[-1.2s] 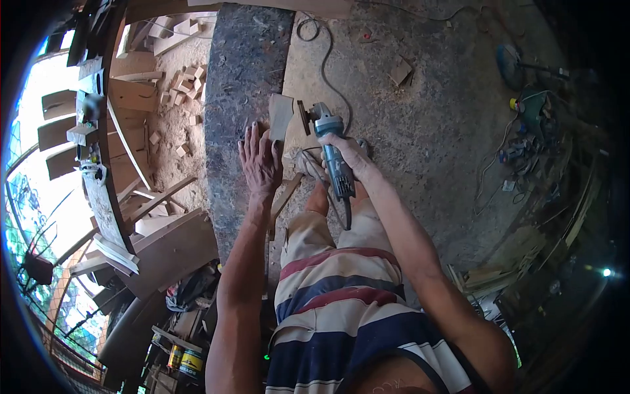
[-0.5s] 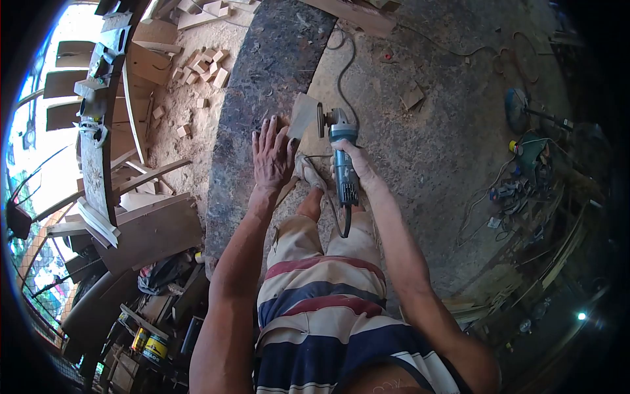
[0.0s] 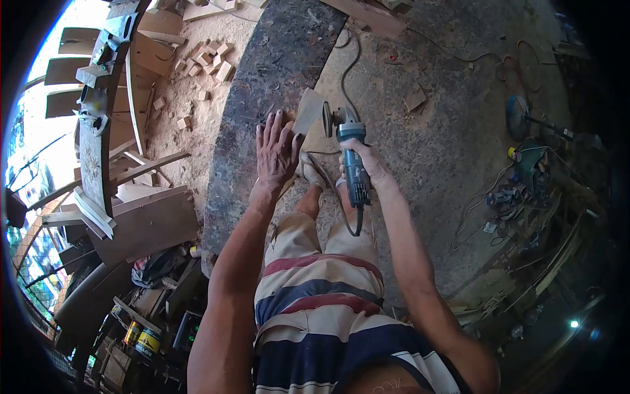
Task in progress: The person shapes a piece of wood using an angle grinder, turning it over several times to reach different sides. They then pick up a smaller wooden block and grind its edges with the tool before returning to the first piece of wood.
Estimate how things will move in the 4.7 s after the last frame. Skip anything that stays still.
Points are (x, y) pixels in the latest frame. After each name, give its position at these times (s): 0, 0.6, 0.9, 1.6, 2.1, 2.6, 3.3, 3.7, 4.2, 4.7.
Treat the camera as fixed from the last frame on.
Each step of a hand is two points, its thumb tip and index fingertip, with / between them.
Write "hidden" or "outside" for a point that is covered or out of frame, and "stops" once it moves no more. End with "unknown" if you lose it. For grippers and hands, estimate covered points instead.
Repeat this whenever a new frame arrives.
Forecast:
teal angle grinder: (352, 160) (383, 186) (394, 197) (403, 198) (411, 202) (404, 196) (416, 148) (389, 142) (231, 212) (224, 207)
long curved piece of pale wood: (302, 122) (295, 137) (293, 137) (250, 133) (241, 141) (239, 148) (250, 172) (235, 179) (197, 235) (199, 237)
left hand: (298, 137)/(291, 121) (303, 151)/(282, 124) (290, 177)/(271, 152) (258, 153)/(238, 127) (226, 194)/(189, 185) (216, 193)/(205, 189) (240, 227)/(234, 221) (223, 231)/(218, 221) (203, 259)/(187, 247) (204, 258)/(189, 248)
right hand: (347, 142)/(344, 153) (378, 169)/(374, 176) (390, 183)/(386, 188) (399, 188)/(396, 192) (406, 185)/(405, 190) (394, 179)/(395, 184) (394, 139)/(402, 138) (365, 145)/(380, 139) (230, 241)/(231, 206) (226, 238)/(226, 199)

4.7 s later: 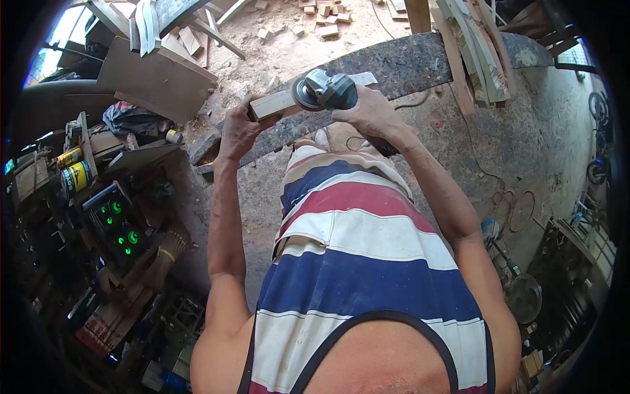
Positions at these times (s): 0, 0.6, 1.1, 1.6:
left hand: (280, 117)/(271, 101) (280, 117)/(269, 102) (279, 106)/(268, 90) (278, 105)/(269, 88)
right hand: (334, 115)/(343, 99) (347, 107)/(361, 95) (333, 106)/(342, 96) (333, 105)/(342, 93)

